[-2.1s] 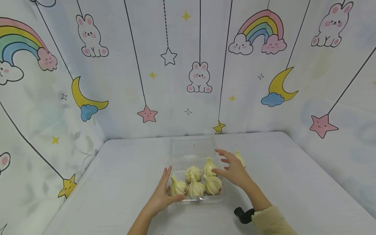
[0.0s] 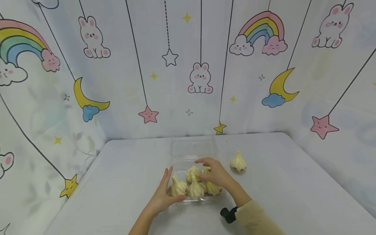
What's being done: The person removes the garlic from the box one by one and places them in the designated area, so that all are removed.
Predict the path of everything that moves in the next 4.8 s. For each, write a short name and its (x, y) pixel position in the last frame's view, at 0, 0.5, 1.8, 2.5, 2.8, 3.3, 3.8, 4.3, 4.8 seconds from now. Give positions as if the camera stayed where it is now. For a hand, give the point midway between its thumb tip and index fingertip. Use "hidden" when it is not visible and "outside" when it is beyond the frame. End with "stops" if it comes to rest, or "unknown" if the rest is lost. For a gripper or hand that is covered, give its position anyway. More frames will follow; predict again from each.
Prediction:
garlic bulb: (194, 174) (194, 174) (194, 173) (193, 174) (192, 174) (193, 172) (196, 170) (201, 167) (205, 166)
right hand: (197, 170) (196, 172) (194, 174) (194, 175) (194, 175) (193, 174) (196, 171) (201, 168) (205, 165)

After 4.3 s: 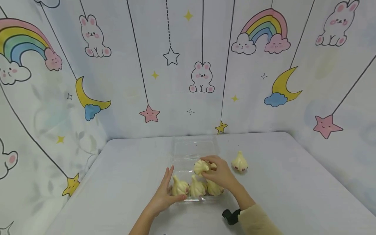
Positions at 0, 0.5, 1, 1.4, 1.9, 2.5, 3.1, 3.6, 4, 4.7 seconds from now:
garlic bulb: (201, 167) (206, 165) (211, 164) (216, 162) (224, 158) (235, 155) (246, 153) (250, 153) (254, 155) (256, 160)
right hand: (202, 168) (207, 165) (212, 163) (218, 161) (226, 157) (238, 153) (249, 151) (253, 152) (257, 154) (260, 159)

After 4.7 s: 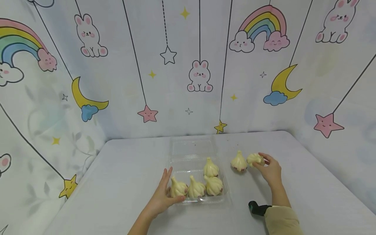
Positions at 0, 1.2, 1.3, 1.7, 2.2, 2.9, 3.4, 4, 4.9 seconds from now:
right hand: (260, 159) (256, 163) (256, 163) (257, 161) (258, 156) (250, 152) (243, 154) (235, 155) (217, 162)

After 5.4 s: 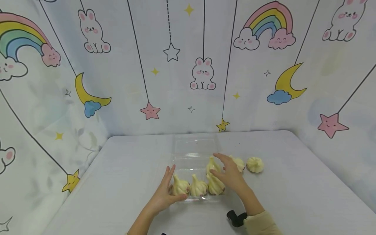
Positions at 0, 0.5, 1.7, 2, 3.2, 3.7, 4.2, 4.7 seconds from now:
garlic bulb: (213, 167) (213, 167) (211, 167) (210, 166) (213, 162) (221, 160) (232, 157) (241, 153)
right hand: (214, 163) (210, 166) (207, 168) (207, 168) (212, 162) (221, 159) (233, 154) (243, 149)

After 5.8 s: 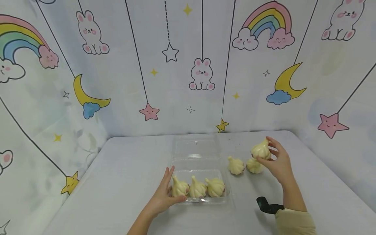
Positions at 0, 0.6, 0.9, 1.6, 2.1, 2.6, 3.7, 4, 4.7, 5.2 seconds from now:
garlic bulb: (261, 151) (268, 153) (270, 154) (275, 158) (276, 162) (274, 164) (271, 164) stops
right hand: (264, 148) (273, 149) (275, 150) (281, 155) (283, 159) (282, 160) (281, 159) (282, 156) (276, 150) (249, 154)

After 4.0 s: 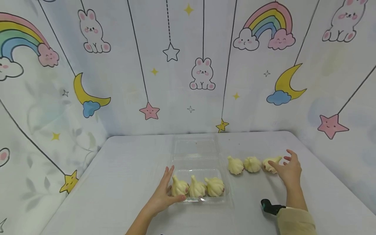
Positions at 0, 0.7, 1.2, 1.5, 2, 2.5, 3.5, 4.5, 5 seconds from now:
right hand: (282, 157) (276, 150) (249, 154) (231, 159) (208, 168) (194, 173) (176, 186) (171, 181) (172, 180)

